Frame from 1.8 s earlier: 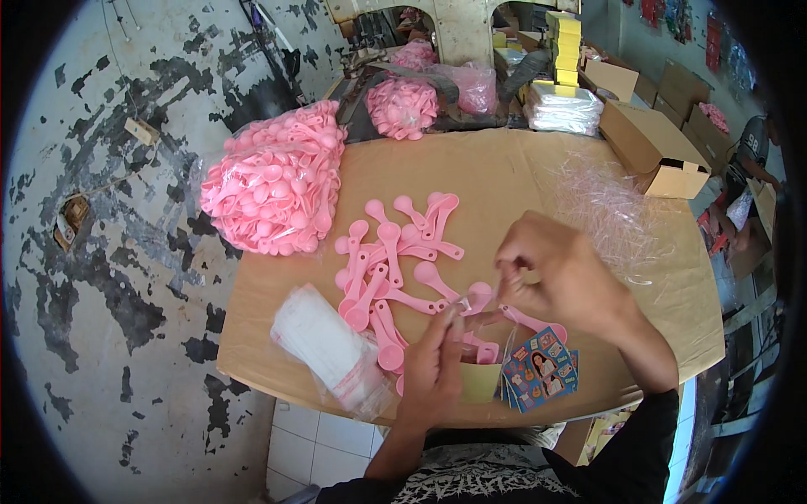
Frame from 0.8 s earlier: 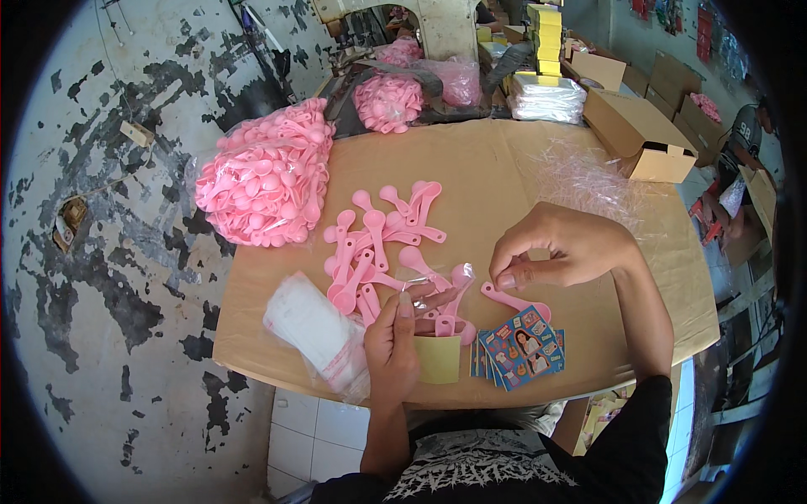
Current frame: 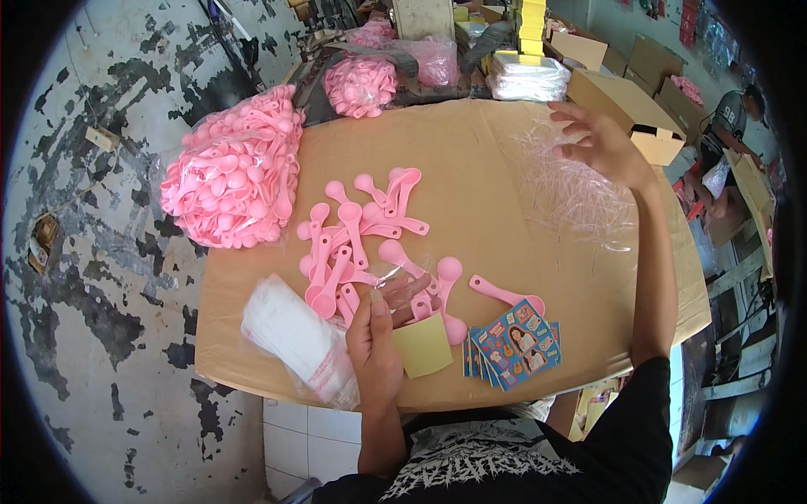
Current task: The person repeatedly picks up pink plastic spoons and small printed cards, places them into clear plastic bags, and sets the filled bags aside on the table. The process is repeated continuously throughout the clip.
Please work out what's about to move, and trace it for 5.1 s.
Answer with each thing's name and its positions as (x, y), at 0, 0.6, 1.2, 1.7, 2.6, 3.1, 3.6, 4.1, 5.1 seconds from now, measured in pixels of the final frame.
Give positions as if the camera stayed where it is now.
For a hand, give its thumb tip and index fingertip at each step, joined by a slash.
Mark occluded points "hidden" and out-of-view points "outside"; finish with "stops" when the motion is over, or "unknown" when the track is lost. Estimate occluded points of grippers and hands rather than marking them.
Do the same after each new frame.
clear bag with card and pink spoon: (416, 321) (404, 334) (434, 338) (442, 341) hidden hidden hidden hidden hidden
clear plastic bag: hidden hidden hidden hidden hidden (285, 333) (320, 292) (334, 321) (413, 348)
blue printed card with yellow back: (521, 343) (521, 343) (521, 343) (521, 343) (521, 343) (521, 343) (521, 343) (520, 335) (472, 316)
left hand: (370, 295)/(394, 278) (368, 300)/(395, 276) (399, 315)/(403, 290) (405, 332)/(419, 325) (310, 388)/(294, 368) (329, 375)/(315, 361) (344, 388)/(329, 365) (400, 332)/(403, 305) (450, 311)/(443, 287)
right hand: (561, 135)/(559, 105) (419, 311)/(404, 299) (445, 289)/(426, 288) (485, 301)/(467, 316) (601, 337)/(606, 318) (321, 338)/(341, 325) (369, 314)/(373, 314) (534, 325)/(528, 297) (495, 323)/(488, 314)

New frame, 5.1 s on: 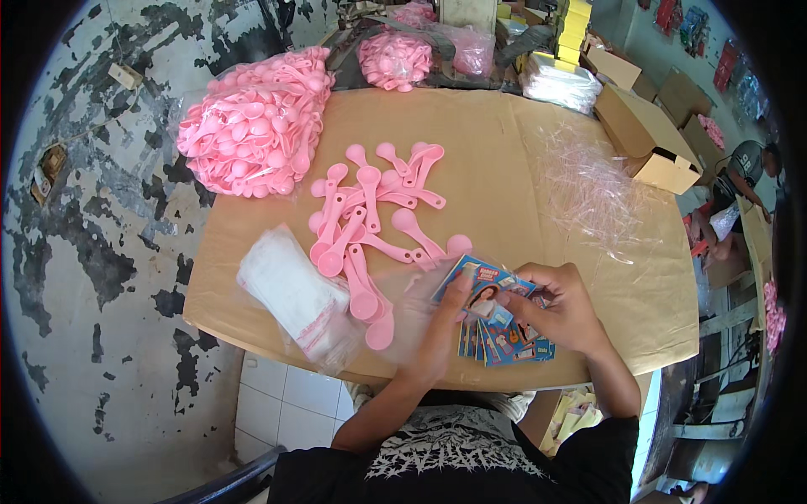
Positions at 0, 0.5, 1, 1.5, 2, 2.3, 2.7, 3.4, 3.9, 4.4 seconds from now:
clear plastic bag: (419, 312) (475, 285) (360, 332) (335, 335) (365, 304) (462, 277) (451, 297) (440, 314) (454, 325) (413, 308)
blue printed card with yellow back: (483, 291) (463, 280) (337, 333) (321, 342) (341, 309) (431, 282) (454, 318) (435, 345) (446, 358) (416, 335)
pink plastic spoon: hidden hidden hidden (405, 182) (446, 299) (442, 299) (441, 301) (448, 318) (453, 331) (410, 297)
thin clear adhesive backing strip: hidden hidden hidden hidden hidden hidden hidden hidden (475, 281) (611, 179)
left hand: (464, 280)/(459, 256) (461, 291)/(448, 235) (403, 365)/(378, 302) (385, 347)/(340, 299) (393, 318)/(358, 266) (365, 315)/(400, 241) (466, 313)/(466, 272) (420, 282)/(430, 259) (441, 309)/(454, 286) (386, 275)/(398, 255)
right hand: (505, 300)/(499, 291) (488, 303)/(478, 286) (447, 263)/(454, 269) (412, 195)/(421, 193) (481, 304)/(469, 290) (550, 280)/(549, 275) (449, 239)/(447, 199) (457, 276)/(450, 250) (497, 264)/(501, 254) (618, 204)/(612, 170)

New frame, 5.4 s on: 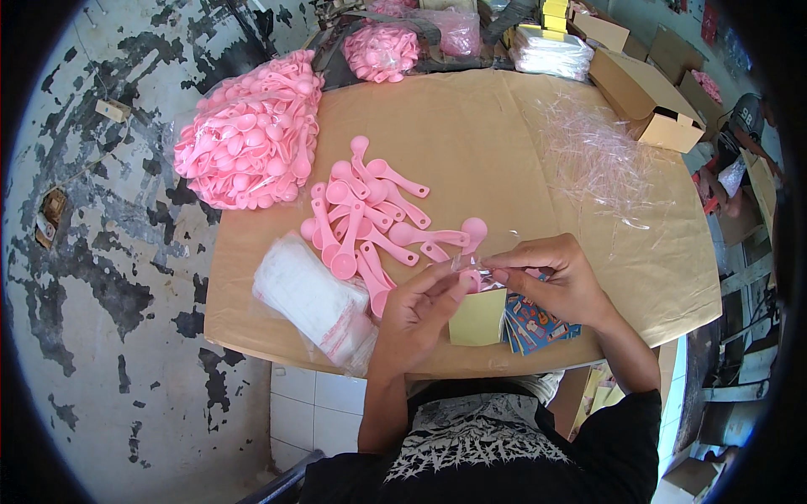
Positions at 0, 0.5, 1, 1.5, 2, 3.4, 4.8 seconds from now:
clear plastic bag: (478, 302) (482, 315) (489, 317) (492, 314) (647, 385) hidden hidden
blue printed card with yellow back: (477, 318) (480, 327) (488, 327) (489, 325) (644, 391) hidden hidden
pink plastic spoon: (472, 283) (486, 294) (494, 291) (491, 288) hidden hidden hidden
loose pile of pink spoons: (369, 220) (369, 220) (369, 220) (369, 220) (369, 220) (382, 270) (409, 247)
left hand: (456, 284)/(464, 259) (452, 298)/(477, 281) (459, 296)/(484, 289) (477, 306)/(468, 298) (347, 389)/(342, 360) (328, 328)/(300, 275) (416, 328)/(423, 286)
right hand: (508, 275)/(488, 266) (530, 294)/(508, 295) (539, 290)/(520, 296) (540, 285)/(526, 276) (683, 366)/(689, 350) (369, 249)/(358, 226) (470, 308)/(459, 300)

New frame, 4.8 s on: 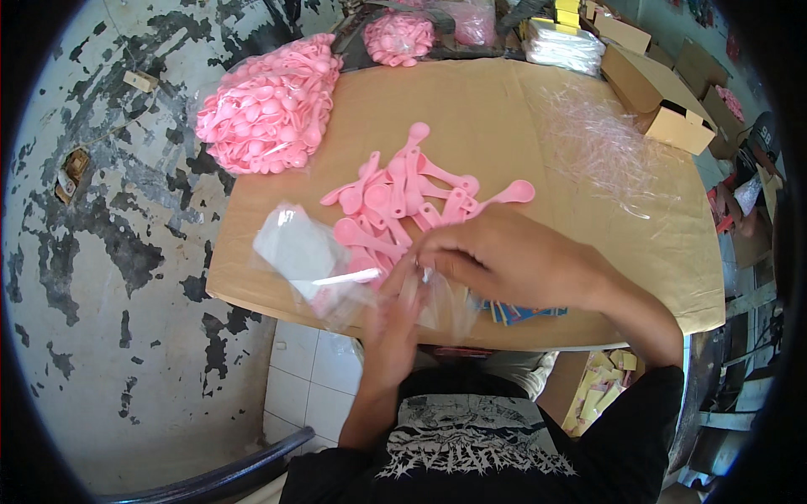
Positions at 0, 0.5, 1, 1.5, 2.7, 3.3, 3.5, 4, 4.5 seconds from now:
clear plastic bag: (397, 300) (404, 259) (382, 240) (387, 235) (409, 213) (483, 281) (463, 300) (339, 246) (391, 249)
blue printed card with yellow back: hidden (526, 268) (507, 218) (516, 214) (504, 242) (470, 281) (425, 310) (316, 250) (352, 257)
pink plastic spoon: hidden hidden hidden hidden hidden hidden hidden (463, 205) (442, 234)
left hand: (392, 276)/(407, 244) (440, 245)/(446, 229) (434, 228)/(444, 227) (440, 222)/(448, 214) (479, 231)/(472, 211) (496, 275)/(488, 219) (492, 306)/(464, 250) (381, 252)/(345, 206) (439, 268)/(395, 210)
right hand: (441, 256)/(434, 251) (533, 265)/(531, 247) (518, 220)/(509, 220) (527, 224)/(516, 215) (516, 246)/(506, 236) (490, 270)/(488, 262) (499, 273)/(490, 266) (485, 194)/(474, 182) (483, 209)/(466, 198)

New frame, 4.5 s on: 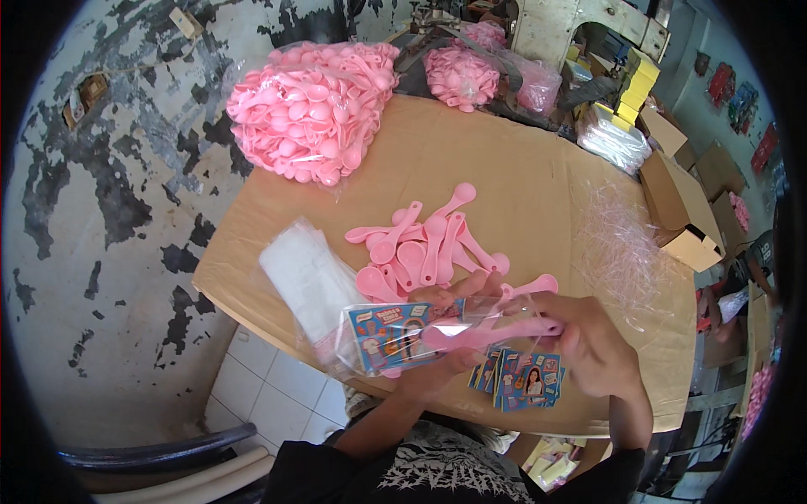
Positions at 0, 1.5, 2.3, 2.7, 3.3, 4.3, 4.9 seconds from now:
clear plastic bag: (435, 334) (452, 284) (462, 256) (466, 255) (479, 267) (481, 297) (594, 423)
blue printed card with yellow back: (397, 336) (439, 302) (451, 281) (455, 283) (472, 284) (478, 302) (590, 427)
pink plastic spoon: (489, 333) (465, 263) (470, 246) (478, 252) (492, 245) (500, 266) hidden
thin clear adhesive backing strip: hidden (475, 218) (606, 242) hidden hidden hidden hidden
left hand: (478, 364)/(450, 295) (463, 234)/(478, 225) (461, 202)/(484, 209) (467, 219)/(486, 228) (473, 227)/(494, 219) (473, 281)/(474, 270) (447, 246)/(456, 219)
right hand: (537, 323)/(521, 304) (489, 234)/(494, 218) (620, 244)/(613, 231) (528, 245)/(520, 225) (504, 256)/(496, 243) (532, 294)/(518, 288) (612, 422)/(625, 396)

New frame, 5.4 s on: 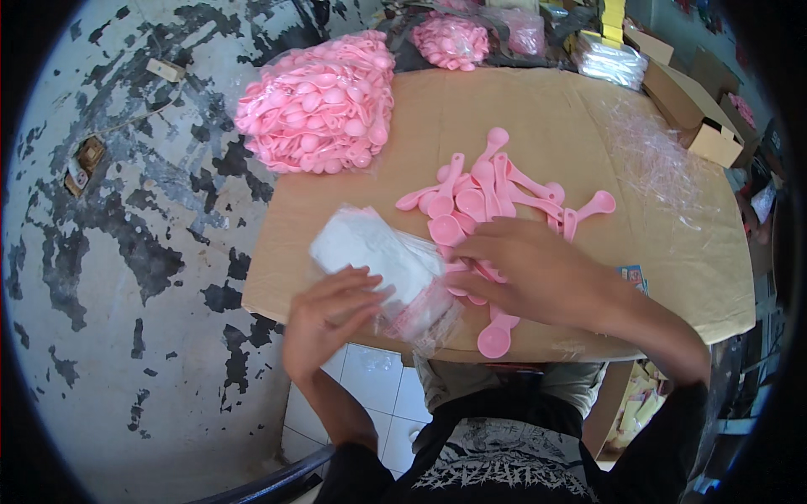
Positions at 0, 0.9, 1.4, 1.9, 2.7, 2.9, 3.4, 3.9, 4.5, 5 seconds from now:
clear plastic bag: (385, 277) (420, 296) (499, 283) (484, 272) (576, 272) (573, 289) (507, 254) (496, 251) (606, 238) (571, 267)
blue printed card with yellow back: (622, 304) (622, 304) (624, 282) (618, 235) (566, 271) (556, 291) (479, 260) (468, 262) (605, 262) (570, 304)
pink plastic spoon: hidden hidden hidden hidden hidden hidden (509, 178) (619, 201) (608, 237) (587, 272)
left hand: (384, 310)/(392, 292) (440, 286)/(469, 254) (536, 260)/(529, 238) (539, 250)/(515, 216) (581, 260)/(559, 204) (568, 283)/(555, 235) (542, 258)/(505, 222) (533, 248)/(493, 198) (606, 265)/(554, 177) (550, 256)/(555, 225)
right hand: (474, 282)/(477, 255) (581, 292)/(571, 262) (630, 278)/(632, 265) (623, 236)/(614, 234) (589, 271)/(583, 260) (579, 289)/(576, 279) (530, 179)/(510, 167) (636, 214)/(626, 192) (627, 190)/(629, 186) (590, 231)/(572, 200)

